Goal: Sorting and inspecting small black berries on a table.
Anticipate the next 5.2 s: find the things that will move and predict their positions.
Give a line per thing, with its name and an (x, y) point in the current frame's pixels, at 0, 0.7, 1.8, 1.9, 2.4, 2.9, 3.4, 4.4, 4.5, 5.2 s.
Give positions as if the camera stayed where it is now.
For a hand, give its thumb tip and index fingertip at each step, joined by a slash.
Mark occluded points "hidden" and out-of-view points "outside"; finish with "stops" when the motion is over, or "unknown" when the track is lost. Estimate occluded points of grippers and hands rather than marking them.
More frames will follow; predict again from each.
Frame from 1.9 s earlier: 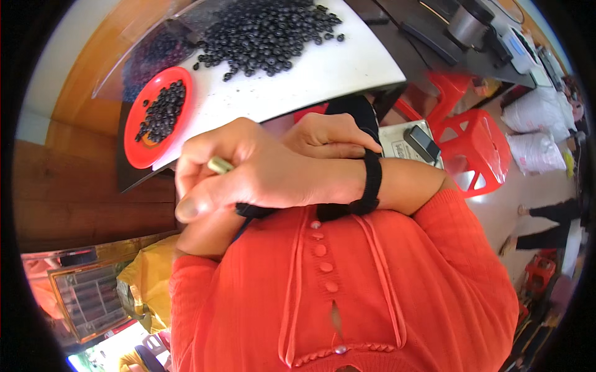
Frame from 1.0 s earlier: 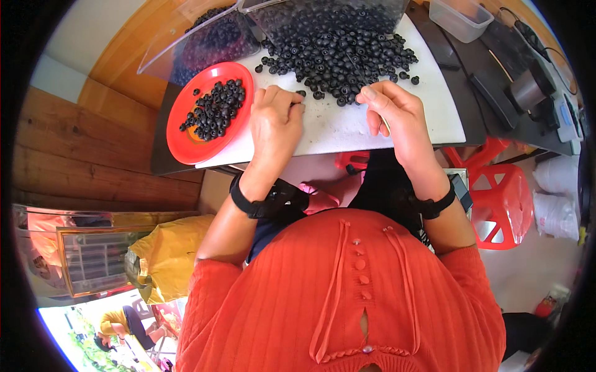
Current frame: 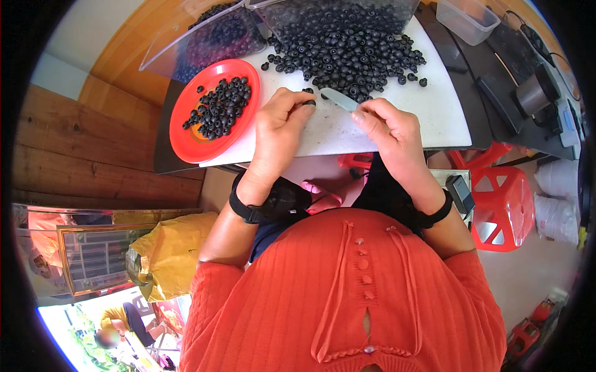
small paring knife: (352, 106) (349, 89) (357, 106) (354, 107) (353, 109) (351, 109) (350, 111) (389, 90) (400, 88) (369, 96)
small black berry: (309, 103) (346, 98) (329, 104) (329, 105) (323, 105) (320, 104) (321, 105) hidden hidden hidden
small black berry: (308, 91) (308, 91) (308, 91) (308, 91) (308, 91) (308, 91) (308, 91) (308, 91) (308, 91) (318, 103)
left hand: (309, 110)/(310, 98) (333, 92)/(347, 99) (319, 107)/(327, 94) (319, 106)/(327, 94) (315, 105)/(325, 93) (313, 105)/(324, 91) (315, 105)/(327, 93) (267, 100)/(269, 89) (307, 102)/(308, 94) (320, 104)/(321, 99)
right hand: (356, 114)/(361, 117) (347, 104)/(353, 92) (357, 113)/(367, 116) (356, 114)/(366, 119) (356, 115)/(367, 119) (355, 116)/(367, 119) (353, 117)/(367, 121) (390, 103)/(388, 97) (394, 102)/(393, 91) (377, 108)/(380, 99)

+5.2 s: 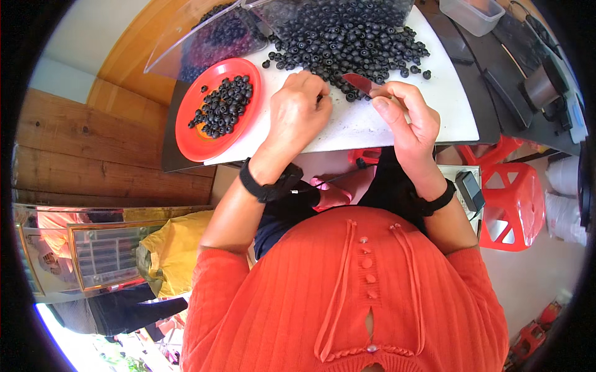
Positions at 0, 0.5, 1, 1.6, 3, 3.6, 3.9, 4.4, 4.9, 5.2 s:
small paring knife: (369, 88) (357, 96) (353, 99) (358, 103) (352, 104) (356, 101) (360, 101) (363, 110) (363, 101) (362, 98)
small black berry: (319, 98) (314, 106) (318, 102) (322, 98) (321, 101) (326, 99) (331, 99) (244, 91) hidden hidden
left hand: (322, 98)/(323, 94) (313, 119)/(303, 106) (310, 109)/(310, 103) (315, 98)/(326, 85) (318, 102)/(330, 89) (325, 102)/(334, 86) (326, 102)/(338, 86) (238, 96)/(242, 84) (308, 93)/(306, 82) (301, 92)/(301, 83)
right hand: (377, 100)/(380, 91) (367, 105)/(371, 95) (364, 107)/(369, 98) (365, 107)/(374, 111) (358, 108)/(376, 117) (362, 105)/(376, 114) (366, 106)/(377, 112) (371, 114)/(377, 113) (372, 108)/(377, 107) (371, 106)/(375, 104)

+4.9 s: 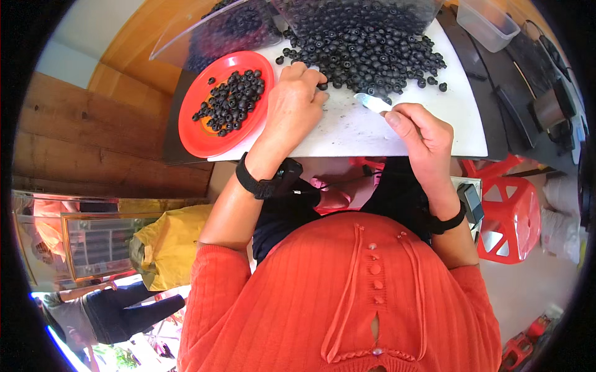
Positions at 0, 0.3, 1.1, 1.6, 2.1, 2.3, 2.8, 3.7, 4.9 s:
small paring knife: (380, 107) (378, 104) (383, 87) (377, 86) (382, 94) (381, 96) (380, 101) (378, 104) (390, 102)
small black berry: (322, 86) (316, 89) hidden hidden hidden hidden hidden (325, 93) (325, 100)
left hand: (321, 93)/(320, 82) (314, 92)/(314, 83) (329, 101)/(325, 96) (321, 90)/(319, 86) (325, 93)/(326, 86) (322, 94)/(326, 86) (323, 93)/(324, 88) (328, 93)/(323, 86) (320, 103)/(324, 93)
right hand: (389, 115)/(392, 115) (387, 113)/(390, 111) (394, 96)/(394, 92) (383, 94)/(387, 93) (388, 104)/(393, 100) (388, 106)/(393, 102) (384, 109)/(390, 105) (384, 113)/(392, 108) (396, 114)/(400, 112)

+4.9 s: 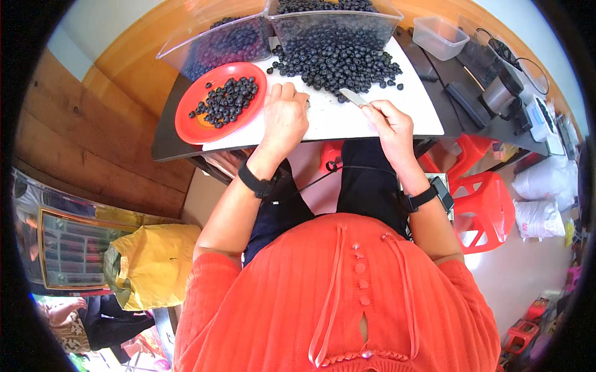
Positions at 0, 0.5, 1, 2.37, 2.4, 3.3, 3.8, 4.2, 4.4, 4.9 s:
small paring knife: (359, 101) (336, 106) (336, 104) (337, 106) (341, 104) (354, 95) (346, 105) (353, 104) (348, 108) (344, 104)
small black berry: hidden hidden hidden hidden hidden (310, 96) (286, 105) (290, 106) (290, 103) (306, 100)
left hand: (302, 106)/(305, 99) (304, 103)/(311, 97) (306, 101)/(315, 90) (300, 101)/(309, 91) (297, 100)/(305, 90) (305, 100)/(302, 92) (284, 111)/(284, 92) (289, 111)/(291, 100) (285, 106)/(286, 97) (304, 104)/(311, 94)
right hand: (366, 109)/(368, 109) (340, 108)/(349, 116) (341, 106)/(352, 117) (345, 110)/(349, 114) (348, 109)/(350, 112) (362, 103)/(360, 107) (355, 113)/(357, 106) (365, 110)/(365, 105) (358, 114)/(361, 109) (351, 108)/(358, 107)

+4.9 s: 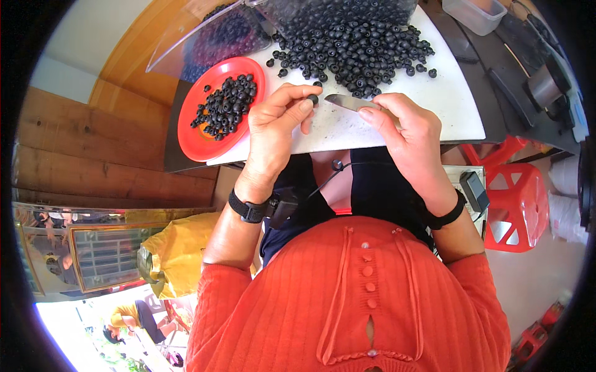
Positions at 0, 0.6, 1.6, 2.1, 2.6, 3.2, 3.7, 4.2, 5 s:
small paring knife: (358, 105) (355, 104) (359, 107) (358, 109) (366, 116) (371, 111) (366, 106) stops
small black berry: (312, 100) (324, 104) (323, 108) (327, 111) (285, 99) hidden hidden hidden hidden
left hand: (310, 105)/(317, 91) (319, 106)/(330, 87) (315, 108)/(328, 95) (320, 109)/(336, 96) (279, 103)/(284, 90) (312, 103)/(311, 95) (319, 86)/(314, 78) (307, 99)/(309, 96) (314, 97)/(316, 89)
right hand: (367, 110)/(377, 107) (362, 109)/(373, 109) (367, 112)/(375, 113) (365, 115)/(375, 116) (375, 121)/(382, 119) (378, 115)/(380, 114) (374, 112)/(377, 111) (372, 109)/(375, 108) (370, 108)/(377, 111)

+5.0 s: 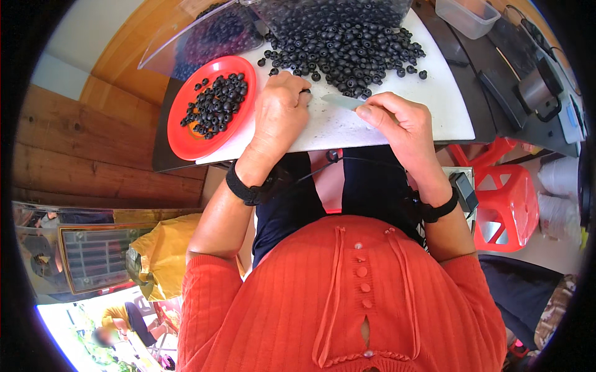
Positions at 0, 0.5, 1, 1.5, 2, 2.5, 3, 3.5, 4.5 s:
small paring knife: (355, 105) (353, 103) (352, 104) (350, 105) (353, 107) (335, 107) (353, 101) (383, 91) (380, 91)
small black berry: (305, 91) (316, 95) (321, 105) (321, 106) (322, 106) (305, 107) (279, 99) hidden hidden
small black berry: (316, 76) (316, 76) (316, 76) (316, 76) (316, 76) (316, 76) (316, 76) (316, 76) (319, 104)
left hand: (305, 97)/(307, 89) (312, 101)/(318, 94) (312, 104)/(324, 91) (316, 107)/(325, 92) (316, 109)/(327, 92) (300, 107)/(311, 91) (275, 103)/(280, 84) (286, 103)/(287, 92) (325, 107)/(316, 98)
right hand: (361, 109)/(368, 112) (362, 109)/(368, 112) (359, 109)/(368, 107) (358, 109)/(368, 107) (358, 111)/(370, 115) (347, 112)/(362, 114) (362, 111)/(369, 110) (385, 104)/(385, 99) (385, 102)/(385, 97)

